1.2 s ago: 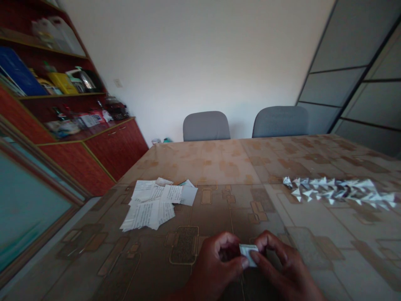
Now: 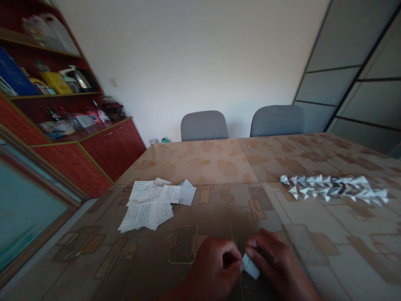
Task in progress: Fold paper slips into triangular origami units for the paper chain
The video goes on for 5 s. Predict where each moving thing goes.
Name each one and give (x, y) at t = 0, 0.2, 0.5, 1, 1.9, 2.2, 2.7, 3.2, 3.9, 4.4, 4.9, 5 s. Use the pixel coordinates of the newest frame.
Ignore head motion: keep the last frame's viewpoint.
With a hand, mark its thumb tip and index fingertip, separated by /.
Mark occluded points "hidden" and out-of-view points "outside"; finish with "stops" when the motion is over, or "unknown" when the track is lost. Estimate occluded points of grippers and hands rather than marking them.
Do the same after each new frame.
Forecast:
folded white paper slip: (250, 266) (248, 246) (246, 241) (248, 244) (244, 262) (243, 266) (246, 268) stops
left hand: (239, 265)/(242, 270) (238, 255)/(238, 263) (237, 247)/(237, 257) (242, 249)/(239, 259) (235, 256)/(235, 265) (234, 259)/(232, 258) (245, 270)/(238, 273) (241, 270)/(240, 276) (238, 268)/(239, 270) stops
right hand: (249, 248)/(252, 261) (245, 251)/(245, 258) (248, 248)/(250, 258) (246, 250)/(248, 259) (249, 261)/(242, 260) (248, 263)/(246, 267) (251, 271)/(249, 272) (253, 268)/(255, 275) (252, 264)/(253, 273) (253, 265)/(254, 270) (259, 262)/(257, 267) (258, 264)/(255, 269)

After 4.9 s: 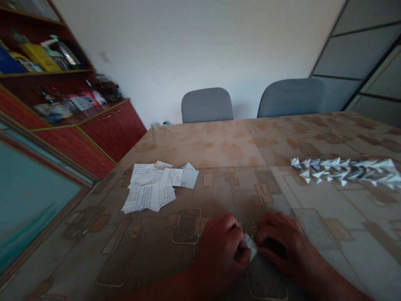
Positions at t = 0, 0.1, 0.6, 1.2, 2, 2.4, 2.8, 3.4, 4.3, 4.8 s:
folded white paper slip: (251, 247) (251, 247) (250, 247) (249, 246) (247, 243) (247, 247) (247, 248) (249, 230) (255, 245) (257, 246)
left hand: (241, 249)/(243, 249) (240, 248)/(242, 248) (243, 248)/(243, 248) (241, 248)/(241, 247) (249, 257)/(250, 255) (241, 255)/(242, 255) (241, 254)/(238, 257) (245, 230)/(243, 239) (246, 251)/(249, 254) (250, 245)/(248, 229)
right hand: (264, 243)/(261, 248) (263, 245)/(259, 249) (262, 246)/(257, 249) (260, 244)/(257, 248) (261, 245)/(259, 249) (262, 244)/(260, 247) (254, 240)/(246, 237) (258, 230)/(261, 235) (258, 232)/(262, 244) (255, 231)/(261, 245)

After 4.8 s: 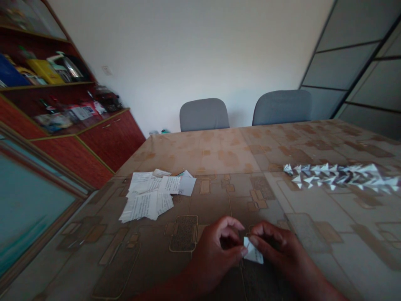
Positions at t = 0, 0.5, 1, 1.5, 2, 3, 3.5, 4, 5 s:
folded white paper slip: (253, 252) (252, 250) (251, 250) (245, 246) (246, 251) (252, 250) stops
left hand: (246, 251)/(243, 234) (243, 249)/(241, 239) (243, 253)/(242, 231) (236, 247)/(236, 232) (236, 252)/(242, 245) (245, 266)/(253, 260) (244, 266)/(253, 261) (243, 267)/(251, 261) (247, 267)/(254, 256)
right hand: (250, 236)/(256, 250) (252, 235)/(256, 249) (249, 237)/(251, 246) (256, 240)/(253, 244) (252, 253)/(253, 258) (253, 249)/(258, 255) (252, 242)/(256, 248) (253, 243)/(255, 247) (257, 241)/(252, 233)

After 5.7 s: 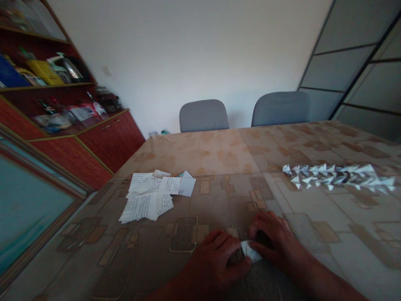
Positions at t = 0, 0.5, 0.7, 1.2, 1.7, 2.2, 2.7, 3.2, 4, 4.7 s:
folded white paper slip: (251, 252) (251, 244) (251, 246) (244, 240) (246, 247) (248, 251) (244, 244) (246, 247) stops
left hand: (249, 263)/(247, 258) (238, 252)/(240, 246) (249, 258)/(248, 256) (247, 248)/(239, 253) (241, 254)/(236, 259) (242, 258)/(237, 264) (240, 251)/(235, 258) (238, 251)/(237, 258) (246, 257)/(243, 258) (245, 265)/(247, 261)
right hand: (254, 242)/(253, 241) (253, 235)/(260, 242) (252, 236)/(259, 242) (246, 243)/(254, 249) (249, 247)/(249, 249) (250, 239)/(253, 255) (257, 243)/(254, 251) (251, 244)/(252, 251) (255, 249)/(261, 258) (253, 246)/(257, 253)

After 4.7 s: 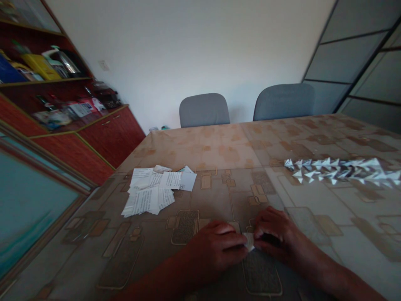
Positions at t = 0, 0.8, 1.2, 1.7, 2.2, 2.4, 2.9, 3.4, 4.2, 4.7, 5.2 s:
folded white paper slip: (249, 242) (249, 242) (248, 241) (248, 240) (251, 240) (249, 240) (250, 244) (249, 238) (240, 224) (255, 246) (252, 249)
left hand: (246, 258)/(248, 253) (242, 255)/(246, 251) (243, 257)/(246, 254) (246, 257)/(251, 252) (248, 257)/(249, 251) (249, 256)/(249, 251) (244, 254)/(247, 252) (246, 246)/(245, 249) (239, 231)/(233, 242) (241, 241)/(243, 237) (249, 251)/(242, 256)
right hand: (254, 239)/(258, 246) (257, 237)/(258, 243) (257, 236)/(258, 243) (260, 239)/(258, 243) (261, 235)/(257, 232) (259, 239)/(255, 233) (260, 240)/(256, 239) (255, 234)/(258, 238) (255, 228)/(258, 232) (257, 236)/(259, 244) (252, 237)/(255, 244)

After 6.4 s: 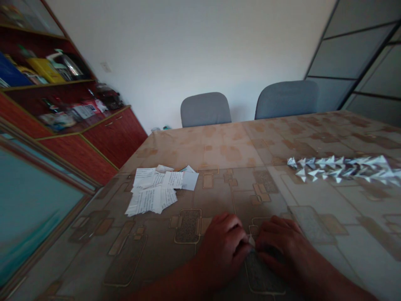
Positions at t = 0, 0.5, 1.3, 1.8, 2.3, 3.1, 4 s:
right hand: (264, 252)/(261, 258) (265, 251)/(262, 255) (268, 252)/(264, 256) (268, 251)/(264, 257) (265, 250)/(263, 256) (258, 248)/(259, 258) (256, 258)/(264, 267)

